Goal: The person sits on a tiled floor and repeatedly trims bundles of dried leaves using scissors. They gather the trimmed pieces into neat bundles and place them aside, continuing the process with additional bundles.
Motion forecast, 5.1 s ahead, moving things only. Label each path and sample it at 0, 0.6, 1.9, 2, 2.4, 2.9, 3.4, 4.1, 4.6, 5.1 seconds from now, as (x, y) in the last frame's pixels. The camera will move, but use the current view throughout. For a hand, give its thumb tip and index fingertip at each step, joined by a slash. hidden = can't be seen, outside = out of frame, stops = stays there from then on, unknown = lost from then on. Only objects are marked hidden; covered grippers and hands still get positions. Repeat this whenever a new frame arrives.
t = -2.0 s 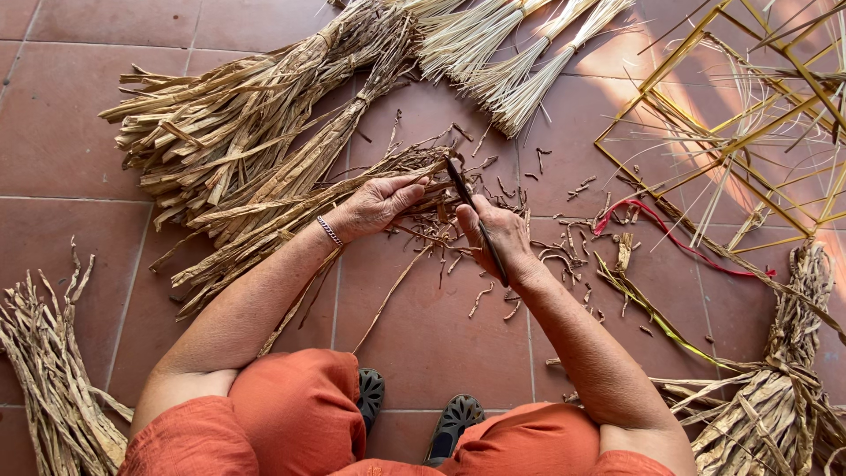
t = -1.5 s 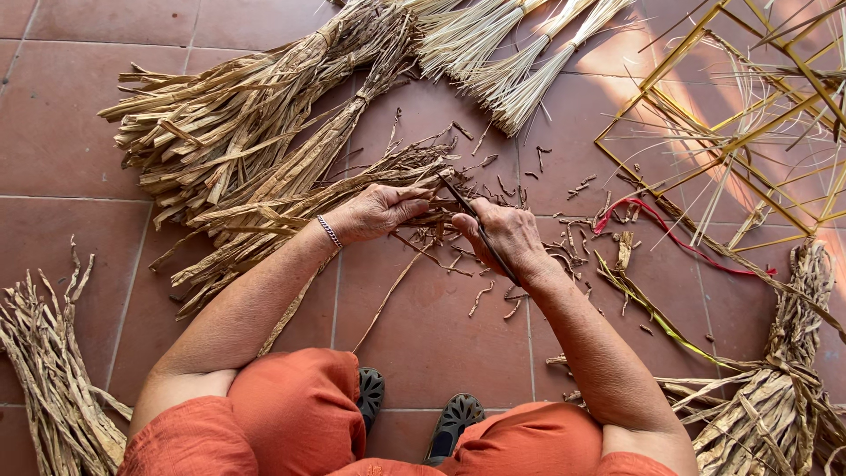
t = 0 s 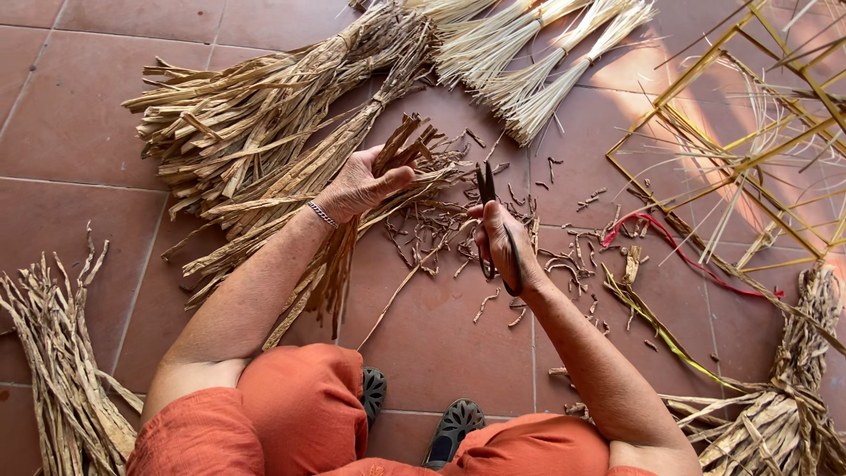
black scissors: (494, 225) (487, 226) (482, 247) (484, 246) (497, 251) (495, 255) (494, 264) (487, 270) (512, 282) (470, 320)
small bundle of dried leaves: (368, 209) (369, 218) hidden hidden outside (35, 456) (35, 456) hidden hidden hidden
long bundle of dried leaves: (291, 235) (291, 235) (291, 235) (291, 235) (291, 235) (291, 235) (291, 235) (291, 235) (334, 224) (340, 230)
left hand: (409, 175)/(410, 169) (428, 190)/(430, 176) unknown
right hand: (491, 205)/(469, 214) (474, 211)/(476, 209) (470, 236)/(477, 245) (473, 238)/(480, 246) (487, 248)/(494, 256) (482, 256)/(493, 261) (478, 262)/(498, 270) (470, 262)/(489, 272) (483, 267)/(497, 267) (471, 331)/(465, 312)

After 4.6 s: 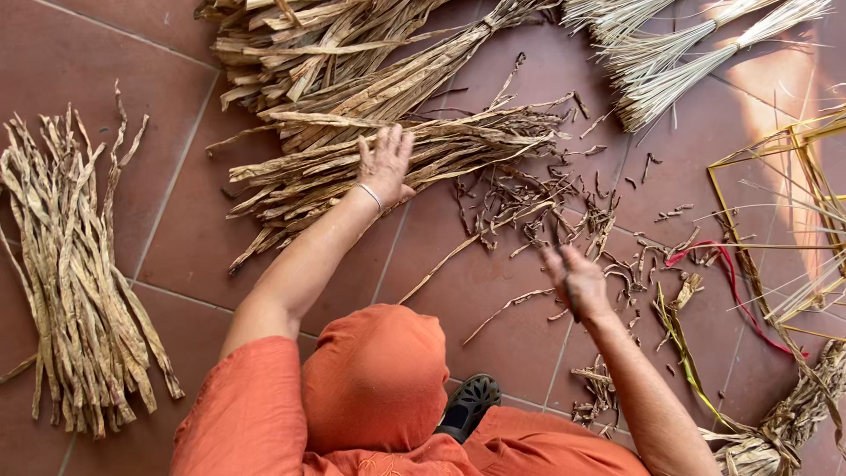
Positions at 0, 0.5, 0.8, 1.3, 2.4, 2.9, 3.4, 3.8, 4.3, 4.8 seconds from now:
black scissors: (566, 278) (505, 297) stops
long bundle of dried leaves: (397, 161) (395, 169) (398, 185) (441, 226) (756, 196) (676, 114) (574, 140) (566, 128) (533, 137) (605, 145)
left hand: (420, 194)/(415, 120) (404, 179)/(395, 150) (412, 181)/(407, 159) (443, 258)/(451, 222) (435, 188)/(429, 110) (589, 225)/(635, 140) (507, 239)/(522, 191) (528, 190)/(542, 130) (551, 172)/(560, 140) (518, 161)/(512, 156)
right hand: (540, 252)/(548, 253) (500, 306)/(500, 285) (495, 297)/(495, 280) (497, 190)/(482, 193) (736, 188)/(756, 168) (686, 128)/(687, 106) (545, 195)/(609, 126) (534, 183)/(562, 133) (478, 185)/(483, 167) (578, 156)/(578, 142)

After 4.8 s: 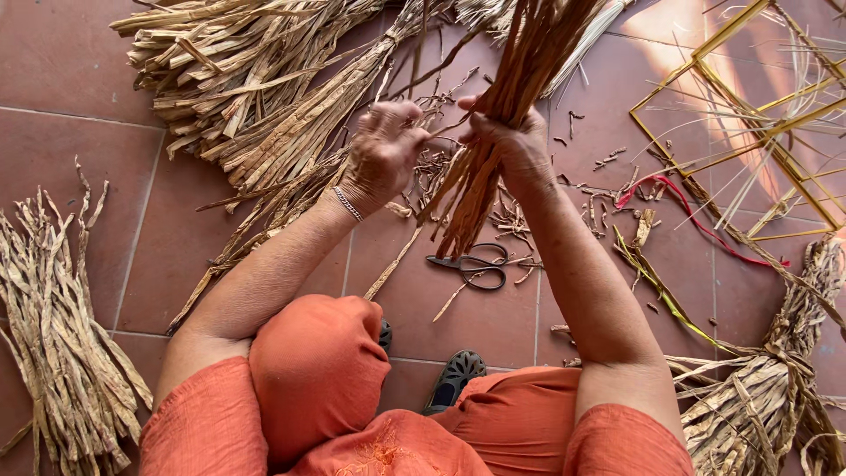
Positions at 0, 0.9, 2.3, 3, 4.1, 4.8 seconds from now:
long bundle of dried leaves: (509, 106) (641, 130) (587, 106) (576, 81) (514, 87) (446, 125)
single dried leaf stalk: (399, 255) (399, 255) (535, 112) hidden hidden hidden
left hand: (432, 137)/(424, 132) (419, 253)/(402, 188) (533, 129)/(534, 108) (548, 97)/(546, 80) (447, 197)/(442, 159) (422, 187)/(423, 158)
right hand: (477, 116)/(477, 105) (638, 92)/(633, 101) (573, 86)/(566, 78) (547, 81)/(543, 75) (440, 108)/(462, 77) (395, 162)/(401, 147)

